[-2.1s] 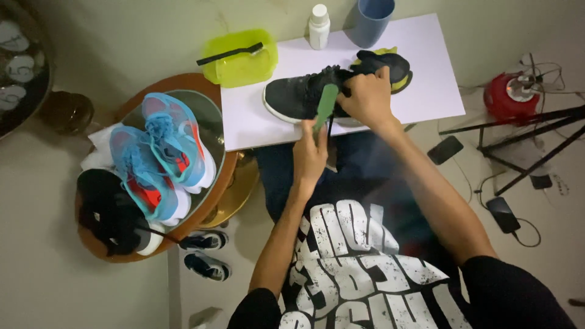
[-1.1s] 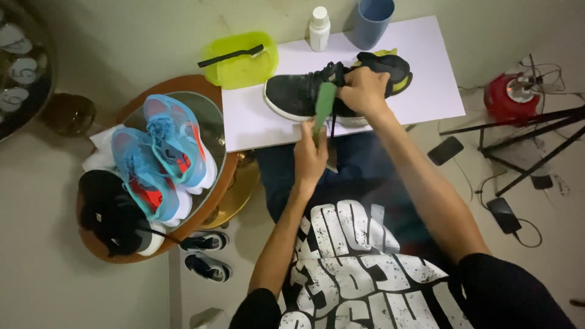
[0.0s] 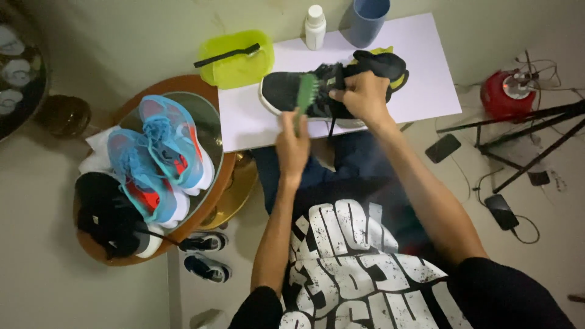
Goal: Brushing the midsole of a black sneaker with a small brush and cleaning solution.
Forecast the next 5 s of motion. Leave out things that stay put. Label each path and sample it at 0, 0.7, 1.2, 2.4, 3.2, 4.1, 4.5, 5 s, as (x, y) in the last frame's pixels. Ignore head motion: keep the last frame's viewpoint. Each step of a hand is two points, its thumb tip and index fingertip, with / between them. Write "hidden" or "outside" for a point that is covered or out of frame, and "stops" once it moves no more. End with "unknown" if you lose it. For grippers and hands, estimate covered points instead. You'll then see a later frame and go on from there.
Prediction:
black sneaker with white sole: (320, 93) (321, 105) (322, 110) (321, 111) (320, 109) (316, 102) stops
green scrub brush: (304, 101) (291, 94) (311, 100) (269, 98) (271, 112) (311, 114) (283, 104) (292, 101)
left hand: (305, 118)/(301, 118) (286, 103)/(285, 104) (312, 111)/(307, 108) (268, 111)/(264, 108) (271, 127)/(264, 126) (313, 135)/(308, 132) (283, 120)/(278, 111) (275, 100)/(281, 103)
right hand: (338, 92)/(346, 98) (324, 119)/(339, 127) (330, 132)/(340, 140) (332, 131)/(342, 143) (327, 131)/(339, 138) (325, 87)/(337, 91) (328, 81)/(333, 84) (324, 83)/(342, 82)

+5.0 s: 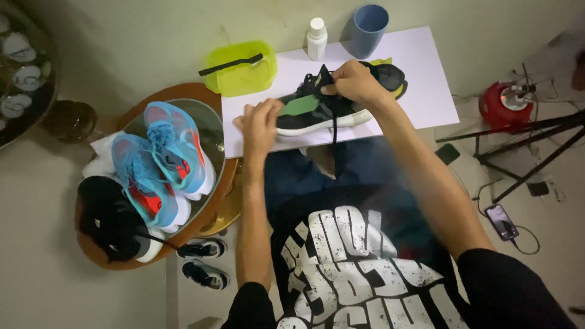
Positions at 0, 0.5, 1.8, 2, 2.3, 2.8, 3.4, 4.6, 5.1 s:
black sneaker with white sole: (322, 108) (321, 110) (309, 120) (308, 118) (306, 117) (308, 117) (305, 117) (302, 109) (302, 111)
green scrub brush: (294, 108) (286, 109) (285, 122) (283, 122) (296, 120) (276, 120) (297, 121) (276, 128) (284, 128)
left hand: (278, 107)/(283, 110) (270, 105)/(275, 108) (267, 123)/(274, 122) (263, 124)/(271, 121) (276, 125)/(284, 120) (255, 128)/(264, 122) (274, 129)/(285, 122) (274, 150)/(271, 143) (285, 139)/(282, 137)
right hand: (326, 91)/(342, 90) (332, 94)/(335, 96) (320, 105)/(328, 109) (318, 102)/(325, 107) (313, 101)/(320, 105) (316, 106)/(320, 109) (316, 106)/(319, 110) (318, 107)/(320, 108) (317, 109)/(318, 112)

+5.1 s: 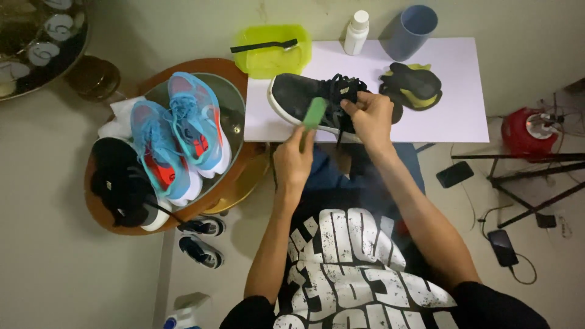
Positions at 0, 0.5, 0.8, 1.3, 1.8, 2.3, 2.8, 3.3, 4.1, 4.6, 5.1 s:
black sneaker with white sole: (333, 105) (332, 104) (334, 106) (333, 106) (324, 110) (324, 113) (326, 114) (326, 115) (328, 112) (328, 106) (328, 105)
green scrub brush: (312, 120) (300, 116) (304, 118) (302, 118) (267, 57) (283, 57) (276, 45) (273, 59) (296, 110) (304, 113) (312, 119)
left hand: (312, 132)/(308, 129) (301, 129)/(298, 124) (306, 133)/(303, 128) (304, 128)/(299, 123) (267, 72)/(258, 59) (277, 60)/(274, 51) (269, 51)/(268, 44) (265, 75)/(266, 60) (288, 120)/(287, 116) (302, 124)/(300, 124) (314, 133)/(313, 132)
right hand: (348, 105)/(349, 109) (349, 105)/(350, 110) (348, 106)/(350, 111) (350, 106)/(352, 111) (331, 107)/(355, 116) (329, 109)/(350, 118) (329, 109)/(356, 117) (334, 110)/(343, 122) (341, 98)/(341, 96) (340, 98)/(341, 97) (338, 99)/(342, 104)

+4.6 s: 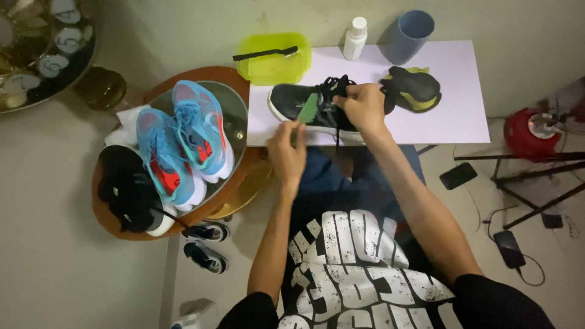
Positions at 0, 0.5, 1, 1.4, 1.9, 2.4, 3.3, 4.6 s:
green scrub brush: (305, 115) (314, 121) (311, 119) (298, 114) (320, 120) (327, 124) (329, 130) (327, 130)
left hand: (304, 126)/(301, 126) (315, 134)/(315, 133) (312, 139)/(310, 139) (298, 127)/(301, 126) (323, 135)/(323, 135) (323, 146)/(324, 149) stops
right hand: (340, 100)/(341, 99) (339, 101)/(342, 106) (342, 99)/(346, 106) (341, 102)/(344, 108) (340, 101)/(343, 106) (343, 87)/(343, 87) (337, 83)/(357, 84) (335, 80)/(358, 80)

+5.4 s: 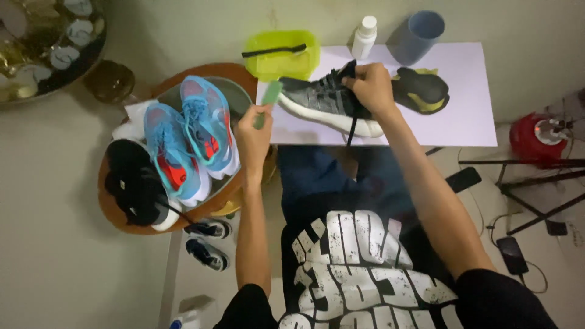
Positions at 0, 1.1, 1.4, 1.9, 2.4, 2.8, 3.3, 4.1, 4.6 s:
green scrub brush: (268, 101) (325, 112) (331, 115) (323, 115) (305, 114) (308, 116) (310, 103) (311, 118) (316, 112)
left hand: (267, 114)/(270, 112) (326, 121)/(326, 119) (329, 125)/(330, 123) (323, 127)/(323, 125) (304, 124)/(306, 121) (304, 126)/(308, 122) (317, 119)/(316, 109) (316, 136)/(313, 127) (323, 127)/(319, 121)
right hand: (345, 81)/(356, 90) (345, 83)/(346, 84) (344, 83)/(346, 83) (344, 85)/(346, 84) (342, 87)/(344, 85) (343, 87)/(343, 85) (339, 93)/(344, 96) stops

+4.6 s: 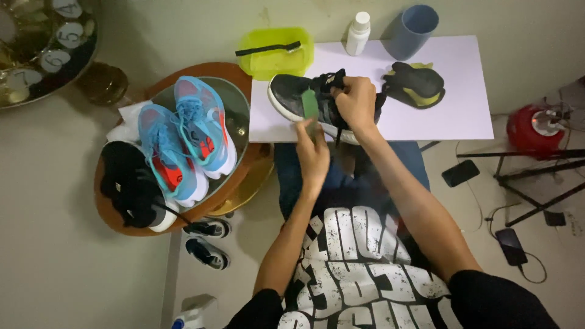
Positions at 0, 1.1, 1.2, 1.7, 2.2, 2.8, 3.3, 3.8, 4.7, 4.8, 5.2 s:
green scrub brush: (311, 111) (325, 126) (328, 131) (342, 130) (349, 131) (343, 124) (344, 132) (336, 125) (308, 110) (303, 100) (316, 122)
left hand: (318, 126)/(314, 120) (333, 145)/(328, 137) (334, 148)/(329, 136) (349, 151)/(352, 146) (355, 151)/(356, 149) (351, 145)/(351, 142) (345, 154)/(346, 148) (337, 146)/(340, 141) (314, 125)/(318, 125) (309, 113)/(313, 112) (320, 139)/(325, 137)
right hand: (336, 91)/(337, 94) (337, 87)/(337, 84) (339, 86)/(339, 83) (339, 82)/(338, 79) (340, 78)/(362, 79) (336, 80)/(364, 78) (339, 75)/(367, 73) (341, 75)/(358, 78) (333, 85)/(355, 86) (337, 87)/(337, 85) (335, 90)/(336, 86)

